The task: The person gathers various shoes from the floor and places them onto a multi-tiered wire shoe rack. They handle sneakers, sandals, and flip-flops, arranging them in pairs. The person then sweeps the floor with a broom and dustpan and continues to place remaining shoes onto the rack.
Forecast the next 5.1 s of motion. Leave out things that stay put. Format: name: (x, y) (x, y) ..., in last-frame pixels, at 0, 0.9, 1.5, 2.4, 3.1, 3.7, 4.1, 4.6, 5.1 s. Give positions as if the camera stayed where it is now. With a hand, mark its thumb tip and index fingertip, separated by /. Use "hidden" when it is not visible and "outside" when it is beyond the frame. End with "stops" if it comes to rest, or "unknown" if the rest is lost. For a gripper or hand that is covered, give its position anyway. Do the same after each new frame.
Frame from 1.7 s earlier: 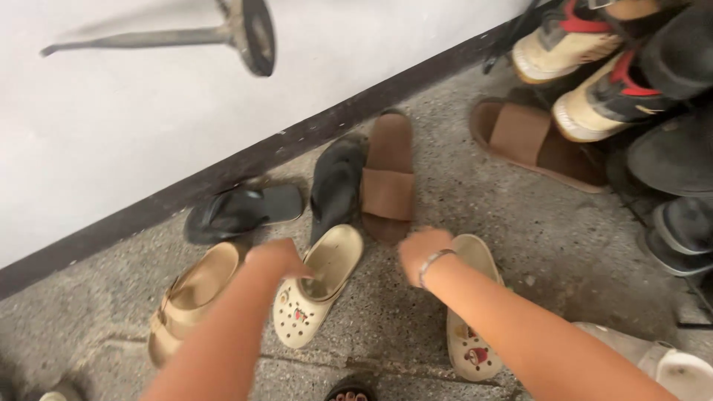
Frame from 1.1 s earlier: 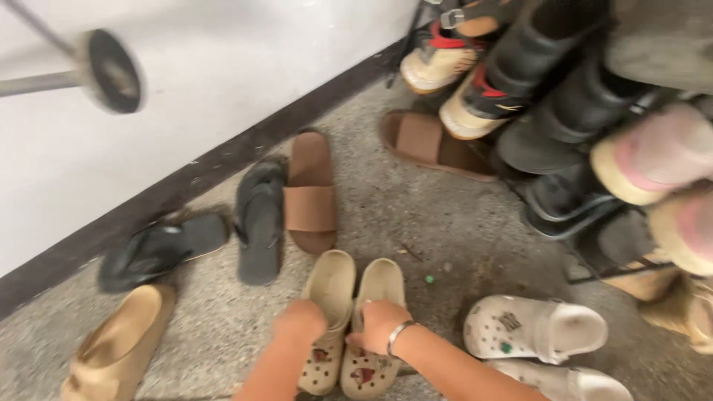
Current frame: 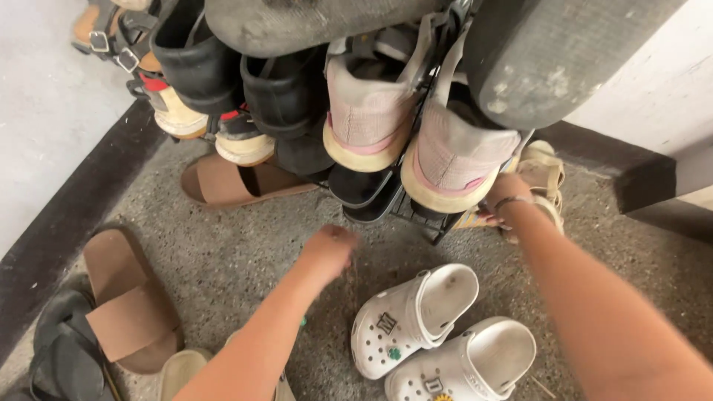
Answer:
brown slide sandal: (131, 301) (131, 301) (131, 301) (131, 274) (125, 307) (84, 331) (226, 298) (305, 296) (330, 253)
brown slide sandal: (245, 180) (250, 182) (220, 236) (222, 251) (217, 276) (187, 317) (317, 314) (405, 272) (409, 255)
beige strappy wedge sandal: (479, 217) (507, 190) stops
beige strappy wedge sandal: (538, 189) (549, 201) (547, 208) stops
left hand: (357, 236)/(343, 238) (254, 225)/(269, 190) (173, 279)/(167, 276) (149, 285)/(163, 279) (170, 305)/(178, 270) (104, 338)/(144, 291) (231, 318)/(243, 309) (316, 316)/(322, 295) (353, 257)/(352, 250)
right hand: (484, 201)/(484, 205) (536, 252)/(524, 237) (214, 241)/(238, 251) (224, 270)/(231, 249) (223, 278)/(222, 273) (187, 322)/(213, 303) (315, 312)/(338, 285) (400, 261)/(425, 240) (413, 251)/(439, 228)

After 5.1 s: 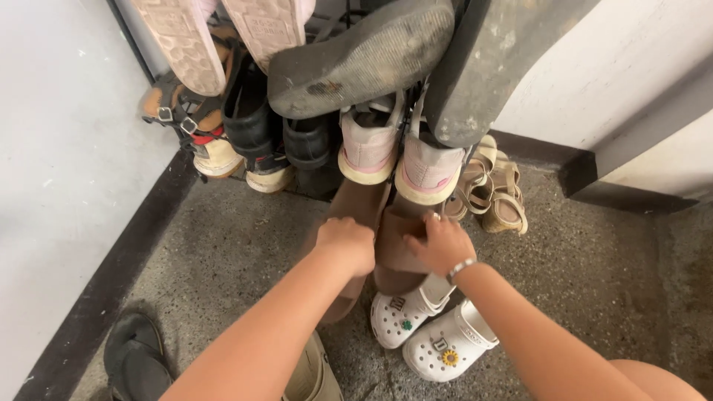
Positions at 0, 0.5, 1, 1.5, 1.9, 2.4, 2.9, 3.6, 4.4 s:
brown slide sandal: (348, 245) (346, 213) (352, 209) (355, 209) (362, 196) (359, 202) stops
brown slide sandal: (403, 245) (409, 231) (409, 225) (411, 222) (411, 209) (418, 212) stops
left hand: (362, 249)/(360, 246) (370, 219)/(374, 194) (347, 221)/(320, 233) (357, 198)/(317, 218) (354, 174)/(329, 184) (347, 177)/(310, 196) (320, 224)/(305, 231) (196, 124)/(205, 144) (298, 194)/(285, 202)
right hand: (406, 243)/(423, 225) (411, 247)/(437, 226) (406, 229)/(425, 248) (418, 207)/(436, 236) (435, 189)/(433, 208) (444, 223)/(424, 245) (354, 265)/(338, 258) (233, 184)/(260, 168) (369, 264)/(377, 238)

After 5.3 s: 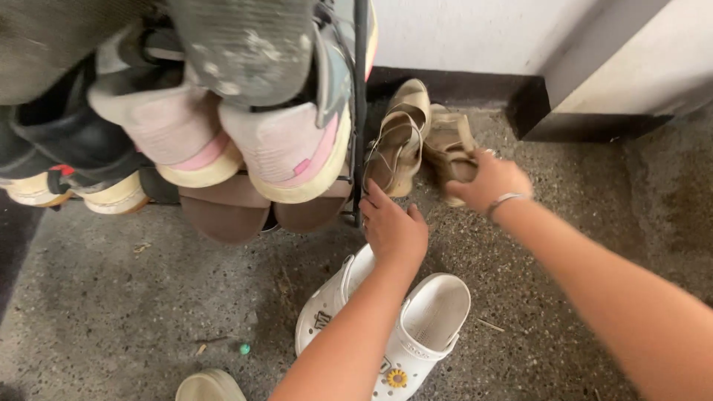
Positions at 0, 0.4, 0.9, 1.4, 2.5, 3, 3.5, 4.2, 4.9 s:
beige strappy wedge sandal: (398, 139) (430, 148) (436, 141) (412, 264) outside outside outside outside outside
beige strappy wedge sandal: (452, 154) (480, 160) (482, 157) (570, 238) outside outside outside outside outside
left hand: (410, 209)/(367, 186) (459, 197)/(392, 169) (466, 188)/(417, 158) (413, 308)/(381, 255) outside outside outside outside outside/(7, 382)
right hand: (438, 188)/(468, 158) (457, 212)/(488, 173) (453, 213)/(485, 172) (570, 230)/(560, 184) outside outside outside outside (32, 395)/outside

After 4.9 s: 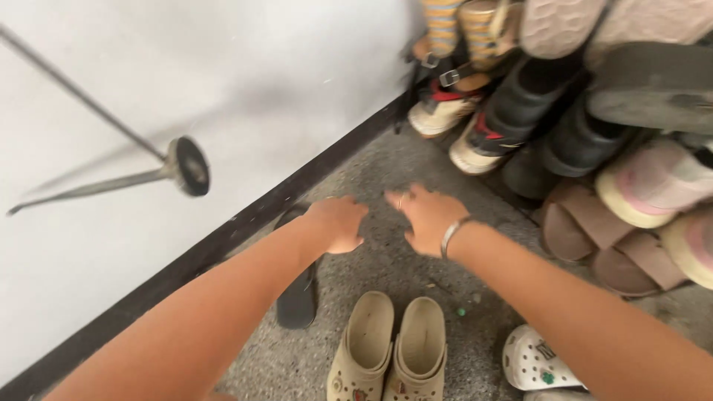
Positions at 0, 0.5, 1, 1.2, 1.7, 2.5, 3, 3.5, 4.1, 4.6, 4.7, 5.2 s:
beige clog with charms: (362, 351) (361, 359) (463, 272) (503, 253) (455, 246) (416, 233) (435, 234) stops
beige clog with charms: (419, 354) (411, 367) (445, 330) (466, 295) (412, 256) (374, 263) (388, 271) stops
left hand: (363, 236)/(365, 211) (326, 316)/(317, 299) (419, 254)/(404, 262) (462, 244)/(445, 246) (414, 231)/(392, 225) (386, 238)/(379, 235) (456, 236)/(432, 193) unknown
right hand: (408, 235)/(386, 193) (400, 346)/(395, 347) (446, 306)/(467, 309) (470, 281)/(489, 288) (413, 258)/(428, 264) (393, 256)/(404, 256) (483, 247)/(506, 219) outside unknown

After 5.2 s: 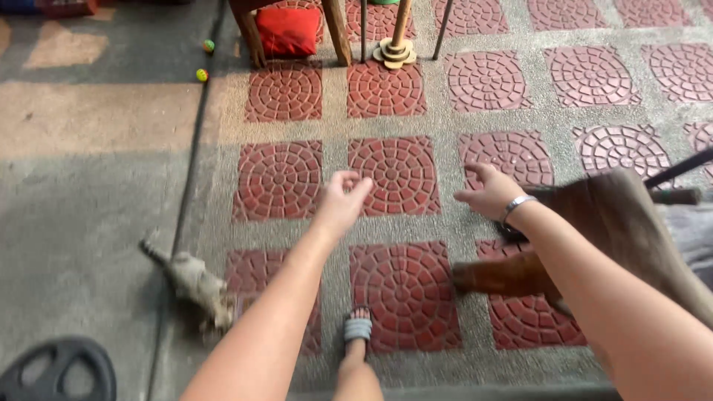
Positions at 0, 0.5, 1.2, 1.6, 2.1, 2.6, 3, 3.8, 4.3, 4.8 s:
blue dustpan with black handle: (674, 170) (674, 170) (674, 170) (644, 120) (598, 142) (464, 194) (392, 327) outside outside outside
stick broom: (536, 200) (536, 200) (537, 189) (537, 182) (475, 213) (391, 273) outside outside outside outside
left hand: (373, 181)/(358, 179) (507, 79)/(492, 77) (670, 182)/(706, 183) (614, 162)/(624, 157) (552, 145)/(568, 187) (477, 194)/(476, 200) (477, 312)/(485, 291) outside outside outside
right hand: (451, 202)/(464, 169) (581, 143)/(592, 132) (633, 206)/(633, 214) (553, 213)/(547, 212) (485, 240)/(476, 242) (371, 270)/(366, 274) outside outside outside outside

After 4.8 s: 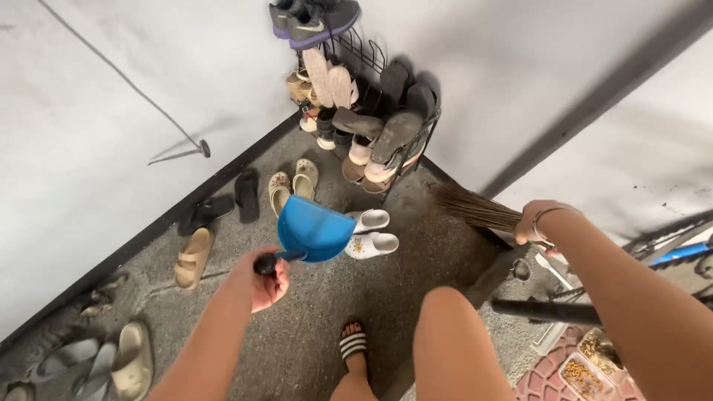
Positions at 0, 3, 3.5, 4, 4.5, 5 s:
blue dustpan with black handle: (314, 231) (387, 204) (413, 197) (427, 196) (442, 192) (448, 180)
stick broom: (488, 213) (441, 235) (456, 255) (467, 276) (462, 275) (478, 273)
left hand: (275, 249)/(278, 261) (312, 232)/(300, 247) (353, 220)/(341, 228) (365, 214)/(355, 217) (375, 204)/(364, 208) (382, 191)/(373, 195)
right hand: (522, 243)/(532, 230) (458, 258)/(457, 249) (470, 283)/(471, 280) (472, 311)/(479, 307) (461, 303)/(474, 292) (476, 312)/(484, 301)

